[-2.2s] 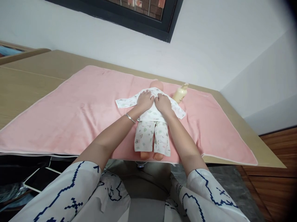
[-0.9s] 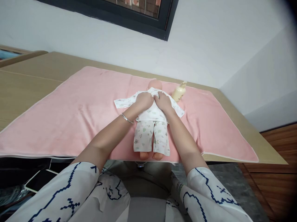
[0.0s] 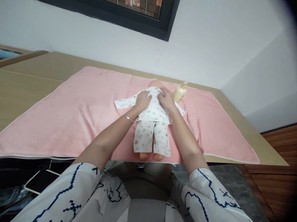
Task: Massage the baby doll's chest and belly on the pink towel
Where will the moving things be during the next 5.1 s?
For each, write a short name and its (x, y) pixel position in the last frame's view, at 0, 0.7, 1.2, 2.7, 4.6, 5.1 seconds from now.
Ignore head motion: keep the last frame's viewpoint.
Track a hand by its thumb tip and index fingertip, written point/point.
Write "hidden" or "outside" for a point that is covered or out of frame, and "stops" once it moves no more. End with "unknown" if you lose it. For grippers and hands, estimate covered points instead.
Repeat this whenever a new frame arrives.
left hand: (150, 95)/(151, 92) (149, 94)/(151, 92) (150, 96)/(153, 94) (175, 83)/(176, 84) unknown
right hand: (159, 94)/(159, 87) (153, 98)/(153, 91) (141, 112)/(132, 101) (180, 91)/(188, 75) (142, 95)/(138, 85) (150, 92)/(148, 83)

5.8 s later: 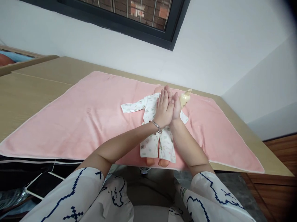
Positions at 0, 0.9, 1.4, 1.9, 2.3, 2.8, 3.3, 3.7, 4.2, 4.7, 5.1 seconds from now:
left hand: (175, 99)/(169, 87) (162, 87)/(159, 79) (177, 101)/(173, 88) (167, 90)/(164, 82) (158, 83)/(156, 78) (161, 86)/(159, 81) (167, 88)/(167, 82) (152, 76)/(158, 72) (157, 78)/(162, 74) (160, 80)/(164, 77) (165, 83)/(168, 80)
right hand: (177, 91)/(166, 83) (168, 92)/(155, 86) (179, 91)/(169, 83) (167, 95)/(163, 84) (160, 97)/(151, 88) (162, 97)/(156, 87) (168, 94)/(164, 84) (144, 120)/(133, 112) (134, 126)/(127, 113) (132, 133)/(126, 114) (131, 135)/(125, 118)

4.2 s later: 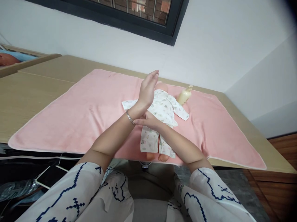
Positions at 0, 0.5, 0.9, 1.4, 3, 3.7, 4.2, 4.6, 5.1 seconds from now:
left hand: (156, 73)/(161, 70) (158, 76)/(164, 73) (164, 79)/(167, 76) (167, 81)/(170, 79) (166, 96)/(169, 96) (168, 93)/(169, 86) (173, 94)/(174, 86) (170, 94)/(172, 89) (169, 94)/(171, 92)
right hand: (133, 122)/(127, 109) (131, 128)/(126, 110) (131, 131)/(125, 114) (129, 133)/(125, 116) (139, 127)/(135, 119) (166, 87)/(155, 84) (170, 90)/(162, 83) (167, 89)/(158, 86) (167, 91)/(160, 87)

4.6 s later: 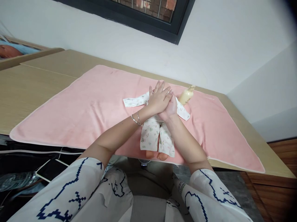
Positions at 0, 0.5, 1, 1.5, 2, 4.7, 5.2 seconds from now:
left hand: (172, 93)/(174, 88) (171, 93)/(173, 91) (163, 79)/(165, 84) (165, 85)/(168, 89) (166, 86)/(168, 93) (179, 86)/(178, 89) (176, 89)/(176, 94)
right hand: (170, 87)/(160, 84) (170, 89)/(163, 85) (144, 114)/(135, 103) (135, 124)/(133, 99) (135, 127)/(133, 100) (133, 126)/(131, 102) (131, 129)/(128, 107)

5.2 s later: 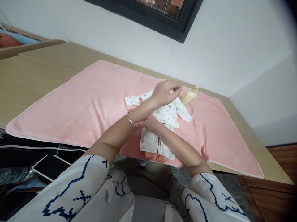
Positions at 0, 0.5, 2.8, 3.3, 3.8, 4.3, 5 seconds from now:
left hand: (181, 89)/(181, 94) (173, 86)/(173, 89) unknown
right hand: (133, 129)/(131, 106) (156, 100)/(156, 90) (155, 123)/(151, 114) (154, 124)/(152, 115) unknown

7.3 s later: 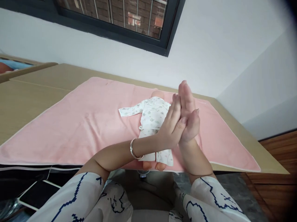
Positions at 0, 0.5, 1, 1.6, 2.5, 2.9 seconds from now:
right hand: (192, 109)/(184, 82) (154, 108)/(151, 102) (154, 109)/(152, 103) (157, 107)/(154, 103) (159, 105)/(160, 108) (160, 103)/(160, 106)

